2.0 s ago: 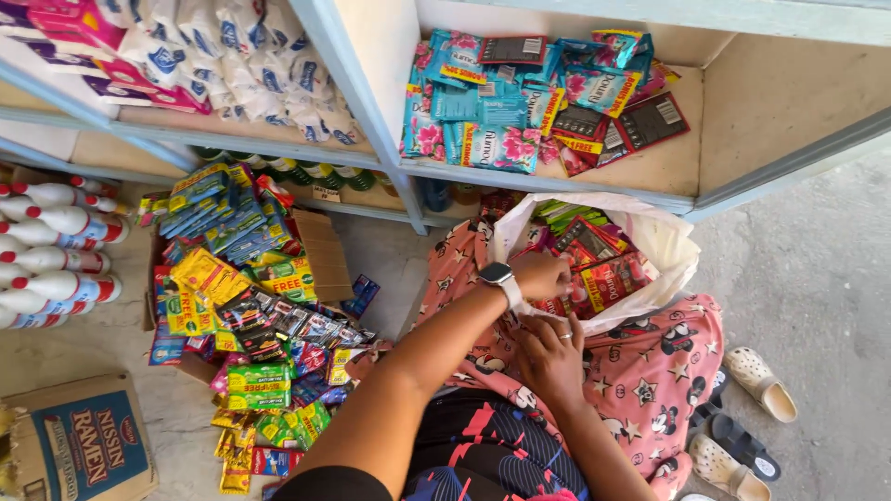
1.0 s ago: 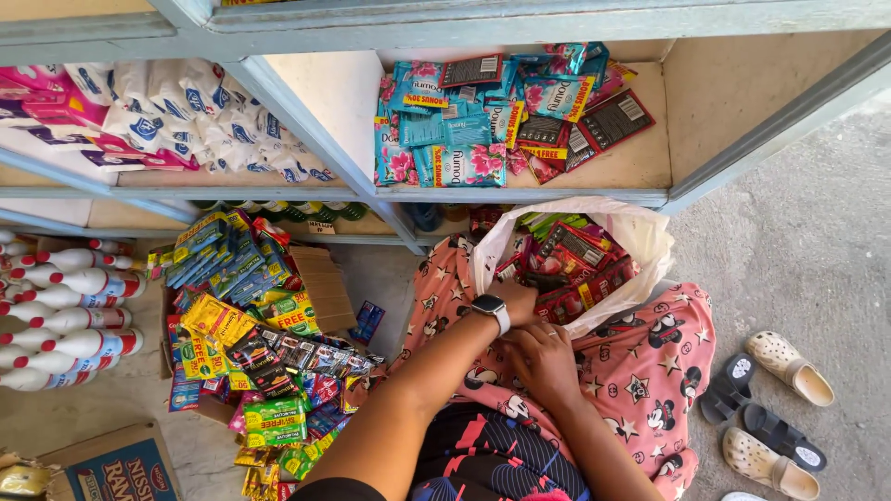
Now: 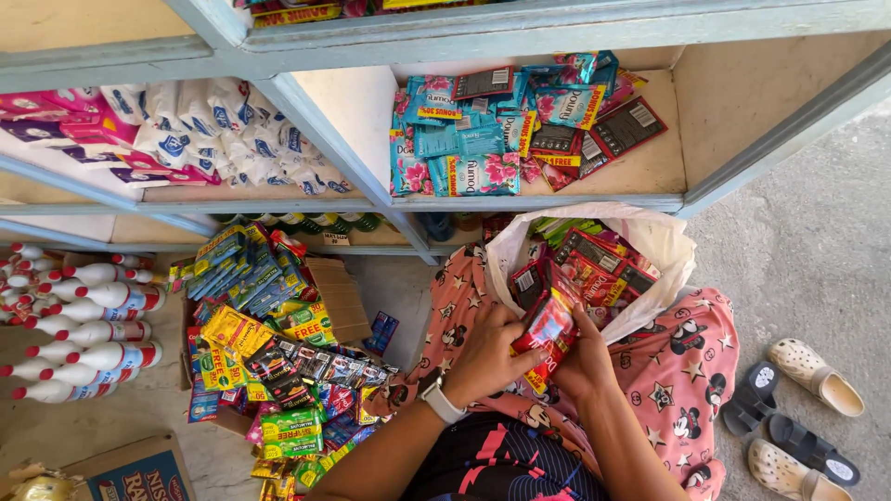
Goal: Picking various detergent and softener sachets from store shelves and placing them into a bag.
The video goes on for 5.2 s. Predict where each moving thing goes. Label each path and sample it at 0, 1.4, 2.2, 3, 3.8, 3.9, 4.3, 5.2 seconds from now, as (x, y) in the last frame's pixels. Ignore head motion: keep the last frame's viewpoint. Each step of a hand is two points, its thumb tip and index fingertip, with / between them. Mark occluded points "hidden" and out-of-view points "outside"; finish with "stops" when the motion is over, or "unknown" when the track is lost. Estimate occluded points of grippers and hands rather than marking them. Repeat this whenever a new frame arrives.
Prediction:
red Downy sachet strip: (546, 323) outside outside hidden hidden hidden hidden hidden
red Downy sachet strip: (601, 271) (601, 271) (601, 271) (601, 271) (585, 248) (584, 248) (602, 253) (586, 222)
left hand: (544, 359)/(534, 338) outside outside (646, 170)/(681, 138) (571, 262)/(562, 258) (575, 258)/(566, 256) (579, 259)/(578, 254) (565, 260)/(550, 212)

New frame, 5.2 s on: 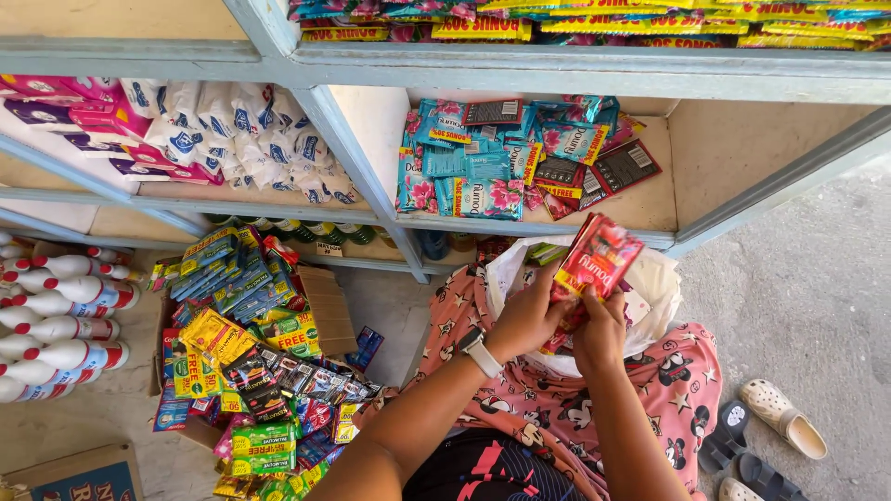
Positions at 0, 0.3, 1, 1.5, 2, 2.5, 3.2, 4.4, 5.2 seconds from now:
red Downy sachet strip: (593, 267) (589, 275) outside outside outside outside stops
red Downy sachet strip: hidden hidden hidden hidden hidden hidden hidden (591, 338) (597, 306)
left hand: (571, 304)/(558, 255) (562, 306)/(554, 264) outside outside outside outside (566, 292)/(568, 281) (576, 368)/(593, 362) (580, 209)/(586, 186)
right hand: (592, 288)/(598, 278) (581, 304)/(599, 284) outside outside outside outside (566, 335)/(580, 331) (603, 319)/(576, 312) (622, 356)/(631, 313)

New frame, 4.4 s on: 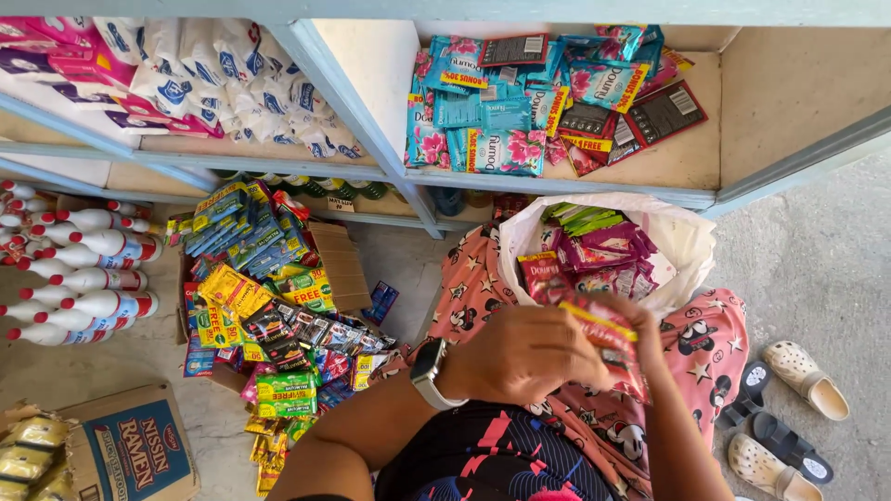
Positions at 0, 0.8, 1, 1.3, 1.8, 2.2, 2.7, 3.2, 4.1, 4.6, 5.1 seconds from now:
red Downy sachet strip: (601, 334) (609, 302) (626, 223) (672, 231) (629, 217) (587, 243) (556, 277) (552, 287) outside outside hidden
left hand: (581, 377)/(600, 375) (596, 196)/(603, 170) (655, 172)/(670, 138) (673, 199)/(710, 167) (597, 230)/(604, 212) (565, 263)/(573, 245) (555, 255)/(534, 211) (551, 272)/(537, 229) outside outside outside
right hand: (618, 306)/(589, 297) (634, 356)/(647, 314) (659, 304)/(678, 251) (618, 274)/(669, 222) (627, 250)/(641, 217) (622, 268)/(576, 257) (589, 282)/(566, 256) (555, 290)/(562, 261) outside outside outside

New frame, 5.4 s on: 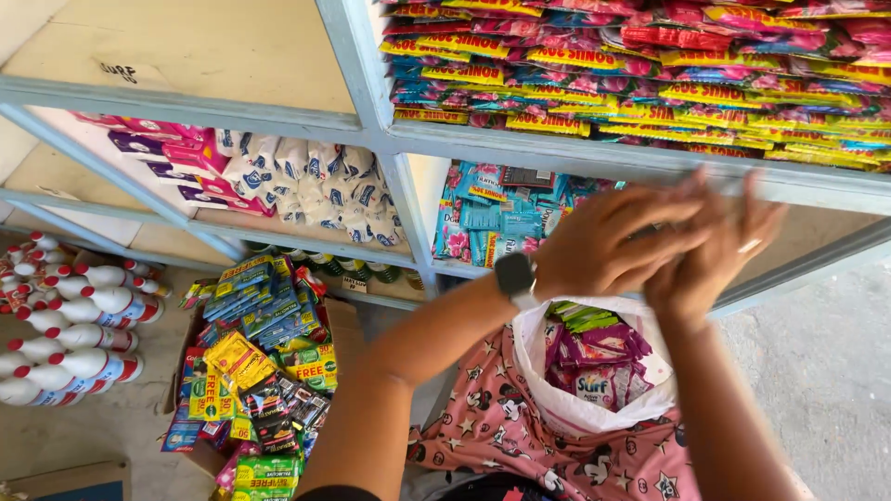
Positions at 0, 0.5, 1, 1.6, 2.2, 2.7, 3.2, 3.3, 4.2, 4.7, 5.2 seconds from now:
red and black Downy sachets: (622, 238) (622, 238) (618, 226) (553, 260) (568, 340) (556, 419) (596, 371) (599, 374) (551, 364) (579, 357) (685, 199)
left hand: (667, 258)/(701, 230) (593, 293)/(607, 280) (599, 248)/(584, 223) (535, 264)/(529, 239) (646, 410)/(681, 371) (616, 378)/(625, 335) (594, 330)/(593, 315) (605, 325)/(600, 312) (532, 382)/(546, 375) (546, 403)/(527, 341) (616, 282)/(628, 205)
right hand: (671, 223)/(692, 179) (567, 377)/(570, 361) (565, 372)/(567, 356) (582, 350)/(607, 319) (572, 353)/(557, 308) (519, 417)/(508, 395) (634, 320)/(645, 317) (655, 314)/(677, 314) (581, 351)/(544, 344) (615, 338)/(593, 322) (739, 180)/(733, 135)

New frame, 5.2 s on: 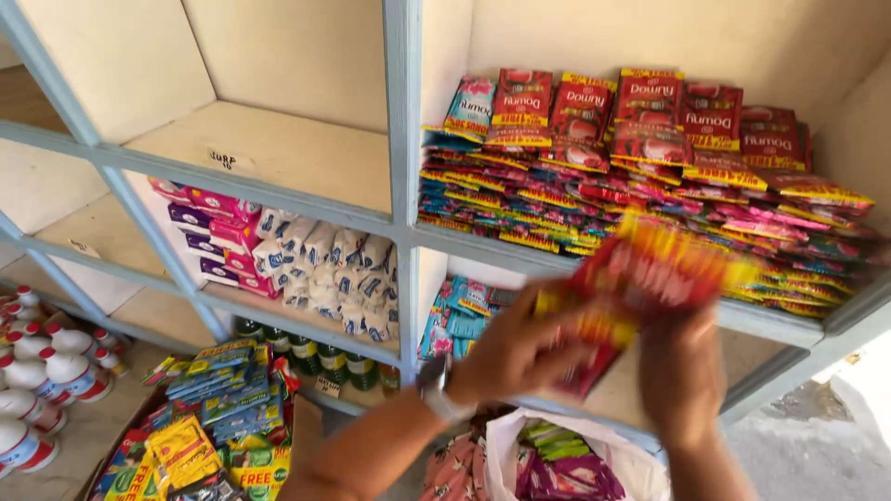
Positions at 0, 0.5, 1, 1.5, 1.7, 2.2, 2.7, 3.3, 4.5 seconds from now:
red and black Downy sachets: (629, 295) (584, 130) (581, 117) (597, 156) (597, 156) (597, 156) hidden hidden hidden
pink Downy sachet strip: (595, 349) (595, 349) (595, 349) (595, 349) (595, 349) (595, 349) (595, 349) (608, 321) (578, 452)
left hand: (585, 355)/(592, 294) (600, 99)/(591, 66) (593, 122)/(574, 123) (631, 171)/(625, 147) (601, 346)/(620, 331) (491, 388)/(496, 353) (547, 388)/(544, 368) (559, 383)/(555, 379) outside/(535, 460)
right hand: (665, 295)/(660, 268) (622, 169)/(632, 144) (626, 169)/(632, 145) (619, 240)/(644, 207) (587, 349)/(611, 317) (543, 442)/(559, 410) (539, 443)/(560, 408) (552, 432)/(563, 416) (565, 488)/(576, 478)

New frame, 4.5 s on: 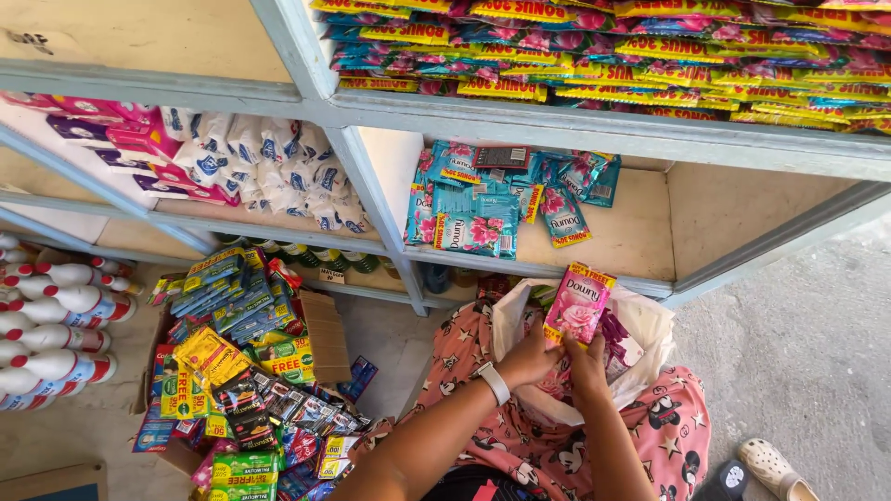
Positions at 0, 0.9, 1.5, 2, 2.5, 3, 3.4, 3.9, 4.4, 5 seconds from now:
pink Downy sachet strip: (574, 317) (550, 348) outside outside outside hidden hidden hidden hidden hidden
bunch of blue Downy sachets: (476, 228) (476, 228) (476, 228) (476, 228) (476, 228) (476, 228) (492, 222) (527, 223) (607, 356) (579, 354)
blue and black Downy sachets: (480, 160) (480, 160) (480, 160) (480, 160) (480, 160) (480, 160) (480, 160) (480, 160) (480, 160) (505, 197)
white plastic bag: (582, 348) (582, 348) (582, 348) (582, 348) (582, 348) (582, 348) (596, 337) (605, 342) (609, 342) (603, 348)
left hand: (565, 349)/(539, 312) (543, 379)/(547, 343) (459, 154)/(445, 85) outside outside (529, 241)/(536, 204) (502, 241)/(493, 176) (508, 232)/(515, 219) (577, 363)/(586, 335) (572, 201)/(560, 164)
right hand: (570, 335)/(581, 323) (568, 323)/(577, 291) outside outside outside (605, 339)/(609, 318) (596, 392)/(602, 373) (599, 391)/(600, 381) (600, 396)/(606, 397) (592, 397)/(599, 398)

